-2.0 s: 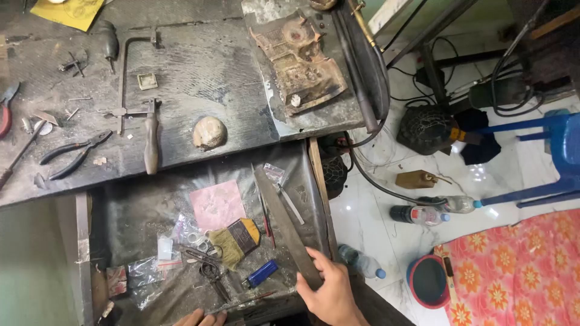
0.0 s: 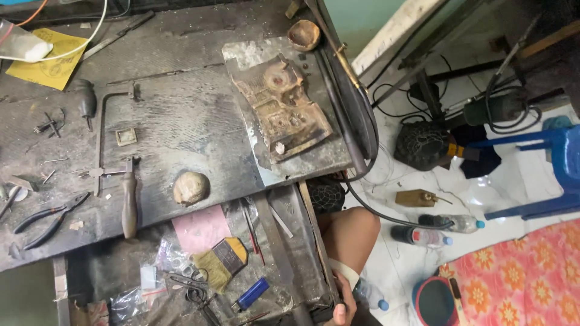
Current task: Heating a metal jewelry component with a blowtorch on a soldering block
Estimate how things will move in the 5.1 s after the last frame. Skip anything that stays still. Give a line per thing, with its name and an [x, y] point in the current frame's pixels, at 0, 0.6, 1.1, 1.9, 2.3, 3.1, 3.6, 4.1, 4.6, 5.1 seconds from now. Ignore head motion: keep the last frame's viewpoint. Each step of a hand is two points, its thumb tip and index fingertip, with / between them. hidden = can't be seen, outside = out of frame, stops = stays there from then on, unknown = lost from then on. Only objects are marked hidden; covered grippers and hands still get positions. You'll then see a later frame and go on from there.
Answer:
gas blowtorch: [344, 62] [344, 62] [338, 58] [364, 170] [349, 140] [326, 136] [337, 146] [340, 146] [380, 158] [402, 199]
blue lighter: [251, 295] [251, 295] [251, 295] [251, 295] [251, 295] [251, 295] [251, 295] [251, 295] [292, 290] [346, 283]

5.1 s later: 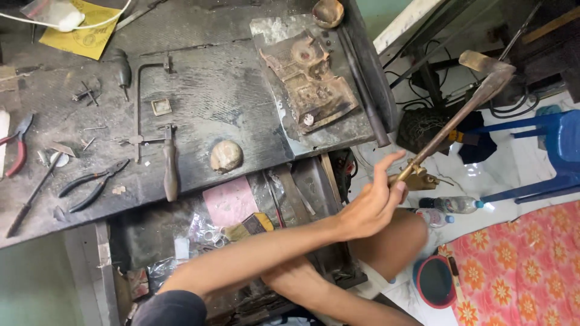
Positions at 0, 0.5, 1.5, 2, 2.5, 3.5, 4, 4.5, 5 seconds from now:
gas blowtorch: [435, 143] [360, 154] [375, 169] [379, 171] [379, 175] [383, 175] [370, 175] [364, 173] [379, 171]
blue lighter: [373, 238] [437, 221] [360, 118] [364, 117] [363, 116] [363, 116] [338, 190] [311, 192] [311, 192]
left hand: [400, 185]/[402, 153] [359, 202]/[363, 181] [372, 218]/[372, 205] [374, 220]/[376, 201] [374, 221]/[373, 206] [375, 222]/[374, 208] [373, 225]/[369, 204] [372, 217]/[363, 191] [363, 250]/[383, 207]
right hand: [275, 272]/[262, 263] [432, 230]/[432, 204] [352, 116]/[355, 102] [357, 111]/[361, 128] [354, 113]/[364, 134] [356, 114]/[350, 119] [328, 198]/[330, 186] [392, 184]/[369, 182] [370, 209]/[370, 207]

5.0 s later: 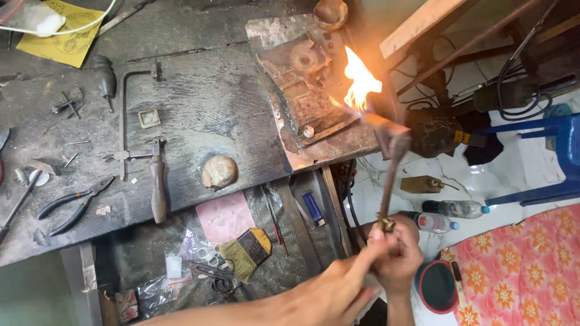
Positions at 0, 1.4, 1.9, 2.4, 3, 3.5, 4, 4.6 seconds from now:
gas blowtorch: [388, 192] [347, 198] [349, 199] [349, 199] [351, 200] [353, 200] stops
left hand: [370, 288]/[394, 241] [234, 250]/[242, 236] [229, 246]/[235, 230] stops
right hand: [377, 233]/[378, 231] [357, 235]/[364, 228] [358, 235]/[364, 228] [358, 236]/[365, 229] [360, 237]/[366, 229] stops

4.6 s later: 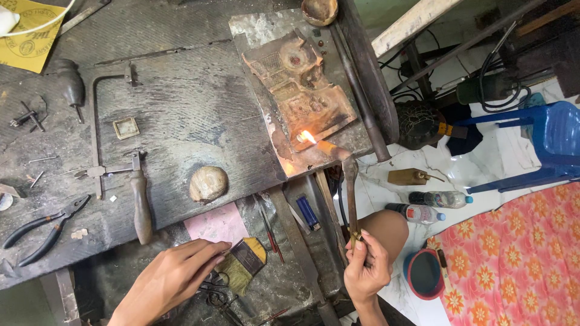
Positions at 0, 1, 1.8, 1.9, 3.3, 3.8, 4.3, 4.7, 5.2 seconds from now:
gas blowtorch: [352, 206] [352, 206] [353, 206] [354, 207] [354, 208] [353, 205] [352, 207] [348, 208] [364, 196]
left hand: [220, 262]/[228, 246] [221, 262]/[228, 244] [221, 262]/[227, 246] [221, 263]/[227, 246] [231, 275]/[243, 252] outside outside [245, 286]/[225, 290] [244, 283]/[232, 280]
right hand: [361, 244]/[366, 234] [361, 244]/[368, 235] [363, 244]/[369, 235] [363, 244]/[368, 235] [363, 245]/[369, 236] [363, 243]/[368, 233] [363, 244]/[368, 235] [359, 248]/[365, 239] [375, 234]/[376, 224]

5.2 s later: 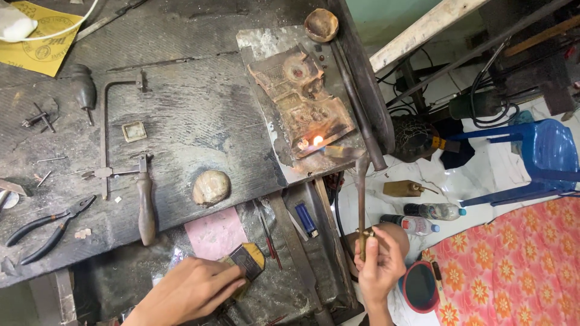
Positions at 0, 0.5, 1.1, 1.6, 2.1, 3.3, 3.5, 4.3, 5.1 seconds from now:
left hand: [245, 286]/[232, 283] [239, 282]/[234, 277] [236, 285]/[219, 288] stops

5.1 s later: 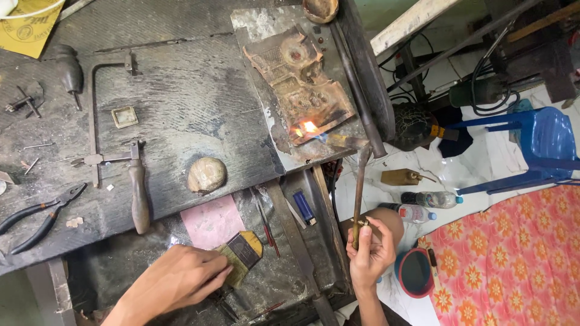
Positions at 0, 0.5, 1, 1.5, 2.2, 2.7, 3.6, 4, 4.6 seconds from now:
gas blowtorch: [359, 192] [359, 191] [354, 201] [343, 205] stops
right hand: [367, 228]/[367, 221] [367, 229]/[368, 221] [364, 237]/[367, 231] [354, 244]/[358, 237] stops

